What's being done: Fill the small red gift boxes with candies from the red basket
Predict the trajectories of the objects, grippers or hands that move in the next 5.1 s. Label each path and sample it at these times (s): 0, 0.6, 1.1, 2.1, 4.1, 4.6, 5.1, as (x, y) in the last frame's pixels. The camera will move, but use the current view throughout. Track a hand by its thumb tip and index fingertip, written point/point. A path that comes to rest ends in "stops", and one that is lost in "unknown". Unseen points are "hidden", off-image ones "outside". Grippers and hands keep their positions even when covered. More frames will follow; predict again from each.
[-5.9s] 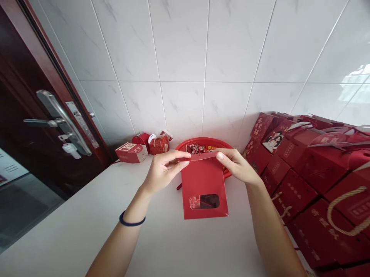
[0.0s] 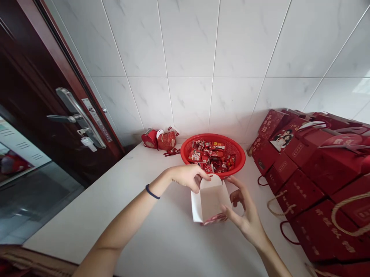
left hand: (196, 194)/(212, 181) (198, 168)/(205, 163) (209, 175)/(219, 165) (216, 169)/(220, 166) (213, 166)/(213, 157) (209, 159)/(216, 157) (225, 153)/(223, 152)
right hand: (225, 200)/(230, 178) (230, 192)/(225, 185) (234, 193)/(230, 183) (233, 194)/(231, 187) (227, 154)/(224, 155) (227, 145)/(226, 147) (223, 147)/(222, 147)

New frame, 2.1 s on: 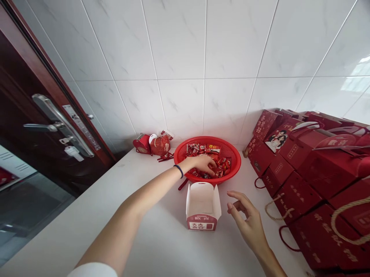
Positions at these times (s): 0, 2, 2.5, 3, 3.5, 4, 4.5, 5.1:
left hand: (212, 174)/(215, 170) (208, 170)/(209, 161) (205, 163)/(212, 160) (220, 158)/(218, 156) (205, 157)/(213, 152) (202, 172)/(198, 169) (201, 162)/(197, 161) (209, 153)/(202, 155)
right hand: (229, 202)/(227, 194) (221, 160)/(218, 161) (222, 149)/(221, 151) (217, 151)/(217, 151) (220, 152)/(225, 153) (217, 157)/(220, 157) stops

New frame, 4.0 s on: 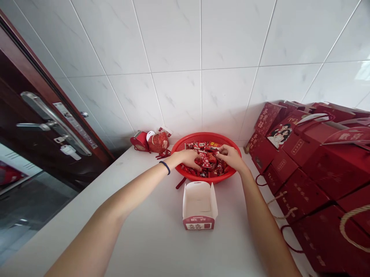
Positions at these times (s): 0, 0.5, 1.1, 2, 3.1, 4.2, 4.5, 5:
handful of red wrapped candies: (219, 152) (219, 153) (216, 150) (231, 141) (232, 143) (229, 144) (228, 143) (218, 149)
left hand: (200, 170)/(196, 167) (199, 160)/(194, 159) (207, 150)/(199, 153) (220, 154)/(222, 160) (216, 175)/(220, 175) unknown
right hand: (215, 154)/(219, 154) (215, 155)/(217, 156) (215, 154)/(217, 154) (233, 139)/(234, 140) (234, 141)/(234, 140) (231, 141)/(234, 140) (229, 141)/(231, 140) (213, 150)/(214, 148)

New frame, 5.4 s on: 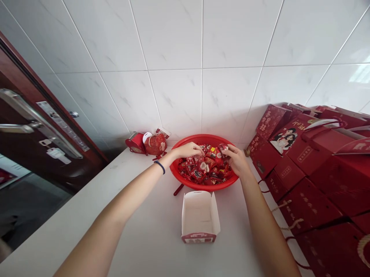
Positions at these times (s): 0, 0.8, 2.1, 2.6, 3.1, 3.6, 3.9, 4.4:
small red gift box with white interior: (199, 218) (199, 218) (199, 218) (199, 218) (197, 228) (199, 228) (200, 230) (201, 227)
handful of red wrapped candies: (224, 152) (225, 149) (238, 144) (224, 166) (198, 212) (201, 208) (199, 226) (197, 236)
left hand: (200, 153)/(201, 156) (197, 159)/(201, 158) (211, 166)/(212, 167) (192, 206)/(196, 202) (177, 229)/(198, 204) (177, 232)/(198, 207) (178, 231)/(193, 211) (185, 240)/(203, 194)
right hand: (220, 151)/(223, 149) (224, 147)/(227, 145) (239, 142)/(239, 140) (223, 169)/(222, 163) (200, 212)/(202, 214) (198, 208)/(195, 209) (194, 226)/(188, 216) (211, 235)/(208, 216)

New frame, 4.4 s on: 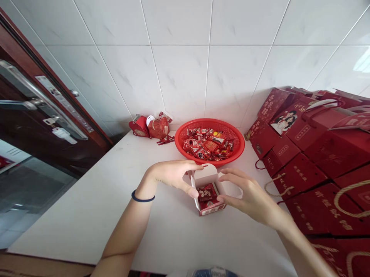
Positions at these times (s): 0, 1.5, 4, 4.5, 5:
small red gift box with white interior: (208, 192) (214, 199) outside outside outside
left hand: (197, 199)/(209, 167) (218, 190)/(207, 195) outside outside outside

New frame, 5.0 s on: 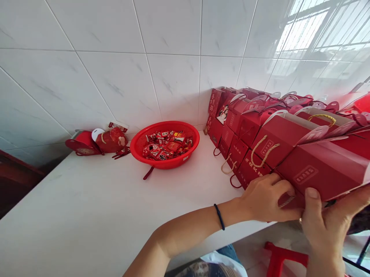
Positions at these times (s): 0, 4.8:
left hand: (302, 213)/(291, 196) outside
right hand: (297, 189)/outside (22, 189)/(58, 204)

